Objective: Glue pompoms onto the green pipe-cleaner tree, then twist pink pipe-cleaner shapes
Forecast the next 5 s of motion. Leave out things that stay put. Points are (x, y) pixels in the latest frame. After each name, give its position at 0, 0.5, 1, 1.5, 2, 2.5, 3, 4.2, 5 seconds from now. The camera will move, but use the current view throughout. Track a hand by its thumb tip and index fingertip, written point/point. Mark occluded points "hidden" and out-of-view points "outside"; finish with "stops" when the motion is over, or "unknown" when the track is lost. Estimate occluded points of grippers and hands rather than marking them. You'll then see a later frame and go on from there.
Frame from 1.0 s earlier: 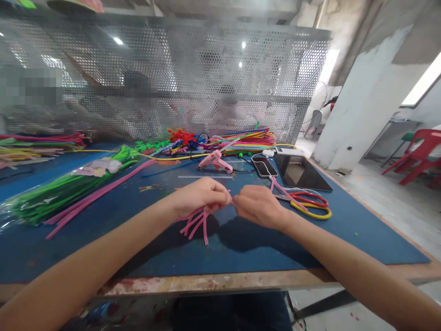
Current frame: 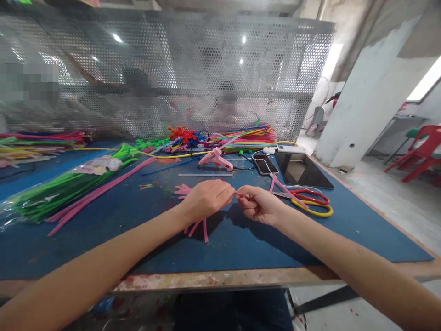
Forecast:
bunch of folded pink pipe cleaners: (195, 213) (195, 213) (195, 213) (195, 213) (195, 213) (195, 213) (195, 213) (216, 213) (216, 213)
folded pink pipe cleaner: (234, 193) (202, 220) (215, 203) (220, 202) (225, 211) (220, 214) (212, 225) hidden hidden
folded pink pipe cleaner: (283, 188) (283, 188) (279, 187) (258, 193) (240, 203) (225, 207) (216, 225) hidden hidden
left hand: (232, 196)/(232, 199) (227, 224)/(220, 226) (230, 184)/(234, 182) (228, 181)/(229, 179) (237, 187)/(237, 184) (239, 187)/(237, 191) (243, 206)/(238, 209) (233, 179)/(229, 185) (240, 184)/(234, 192)
right hand: (237, 194)/(243, 199) (238, 235)/(238, 235) (275, 179)/(282, 179) (253, 170)/(253, 176) (236, 188)/(236, 192) (233, 185)/(229, 185) (238, 203)/(240, 202) (233, 186)/(234, 191) (235, 187)/(239, 190)

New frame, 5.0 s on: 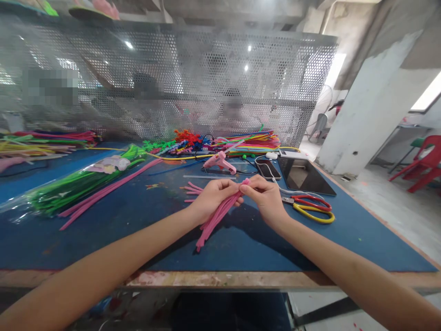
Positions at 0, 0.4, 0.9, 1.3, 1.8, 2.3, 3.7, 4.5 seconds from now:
bunch of folded pink pipe cleaners: (220, 213) (244, 194) (234, 210) (236, 218) (254, 192) (237, 205) (250, 202) (242, 208)
left hand: (245, 186)/(239, 194) (223, 189)/(210, 197) (238, 189)/(234, 196) (242, 188)/(239, 198) (227, 190)/(227, 190) (238, 179)/(238, 183) (226, 193)/(224, 197) (244, 192)/(240, 193)
right hand: (240, 189)/(244, 192) (262, 166)/(262, 174) (241, 184)/(243, 191) (239, 188)/(239, 187) (262, 168)/(262, 173) (244, 179)/(244, 181) (253, 173)/(255, 181) (245, 177)/(246, 183)

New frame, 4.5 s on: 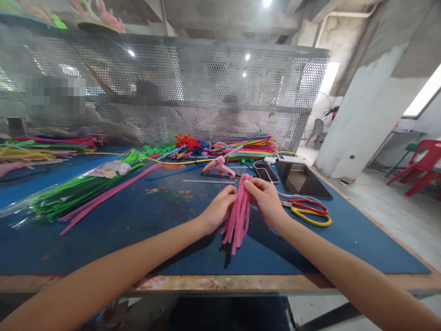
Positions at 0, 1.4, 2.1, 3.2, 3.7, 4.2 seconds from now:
bunch of folded pink pipe cleaners: (240, 211) (235, 206) (237, 184) (219, 197) stops
left hand: (243, 196)/(238, 197) (252, 202)/(245, 218) (241, 187)/(236, 195) (238, 185)/(235, 195) stops
right hand: (244, 182)/(245, 187) (241, 189)/(254, 201) (238, 173)/(246, 188) (246, 168)/(242, 178) unknown

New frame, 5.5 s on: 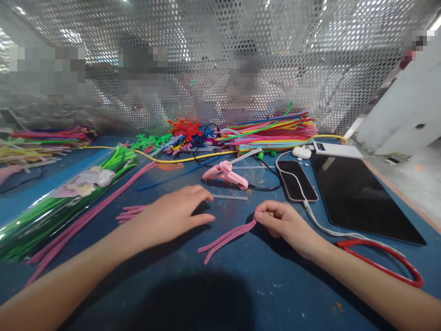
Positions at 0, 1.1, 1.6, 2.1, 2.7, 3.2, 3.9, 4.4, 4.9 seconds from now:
bunch of folded pink pipe cleaners: (136, 214) (150, 219) stops
folded pink pipe cleaner: (230, 236) (238, 233) (252, 229) (251, 214) (254, 217) (253, 217) (249, 211) (252, 202) (240, 212)
left hand: (223, 218)/(224, 209) (259, 227)/(255, 235) (248, 229)/(235, 237) (239, 215)/(234, 226) (241, 216)/(237, 222) (241, 217)/(239, 220) (238, 211)/(239, 211) (245, 226)/(251, 203) (271, 223)/(263, 227)
right hand: (255, 214)/(258, 222) (277, 226)/(266, 222) (282, 234)/(272, 231) (287, 216)/(282, 222) (295, 201)/(297, 196) (282, 220)/(279, 223) (280, 221)/(277, 222) (282, 220)/(282, 224) (275, 234)/(275, 236)

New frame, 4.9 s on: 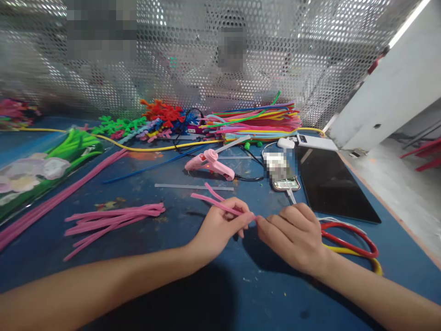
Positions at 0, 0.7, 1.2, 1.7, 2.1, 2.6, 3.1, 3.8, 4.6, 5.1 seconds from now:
folded pink pipe cleaner: (225, 205) (229, 198) (224, 200) (229, 200) (219, 236) (223, 219) (236, 213) (248, 222) (233, 215) (225, 206)
left hand: (258, 214)/(249, 219) (252, 212)/(248, 212) (253, 215)/(245, 208) (254, 222)/(246, 220) (255, 256)/(241, 250) (252, 237)/(227, 251) (225, 192)/(200, 211) (189, 152)/(170, 184) (251, 244)/(264, 230) (238, 207)/(250, 205)
right hand: (260, 225)/(260, 227) (257, 216)/(259, 222) (254, 217)/(253, 222) (250, 224)/(251, 230) (248, 252)/(256, 267) (243, 257)/(249, 277) (262, 235)/(264, 257) (268, 241)/(270, 267) (246, 237)/(257, 261) (245, 233)/(247, 250)

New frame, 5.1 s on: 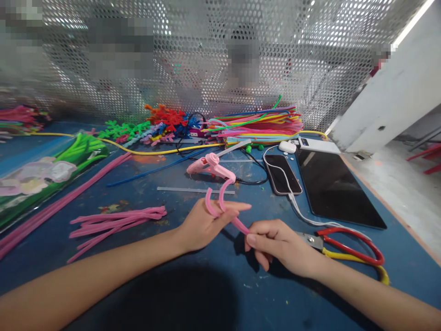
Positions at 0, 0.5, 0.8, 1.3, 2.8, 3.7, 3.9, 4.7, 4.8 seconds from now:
folded pink pipe cleaner: (226, 210) (227, 209) (229, 208) (240, 209) (227, 216) (229, 208) (230, 201) (228, 202) (224, 214)
left hand: (239, 211)/(251, 209) (213, 178)/(226, 188) (213, 174)/(219, 196) (235, 232)/(245, 215) (217, 205)/(211, 199) (219, 183)/(214, 181) (218, 178)/(214, 176) (214, 179)/(210, 177) (216, 189)/(211, 190)
right hand: (246, 237)/(249, 255) (250, 233)/(252, 251) (252, 229)/(250, 247) (254, 237)/(250, 254) (251, 237)/(250, 258) (251, 234)/(248, 255) (252, 227)/(250, 247) (252, 229)/(248, 248) (252, 234)/(247, 253)

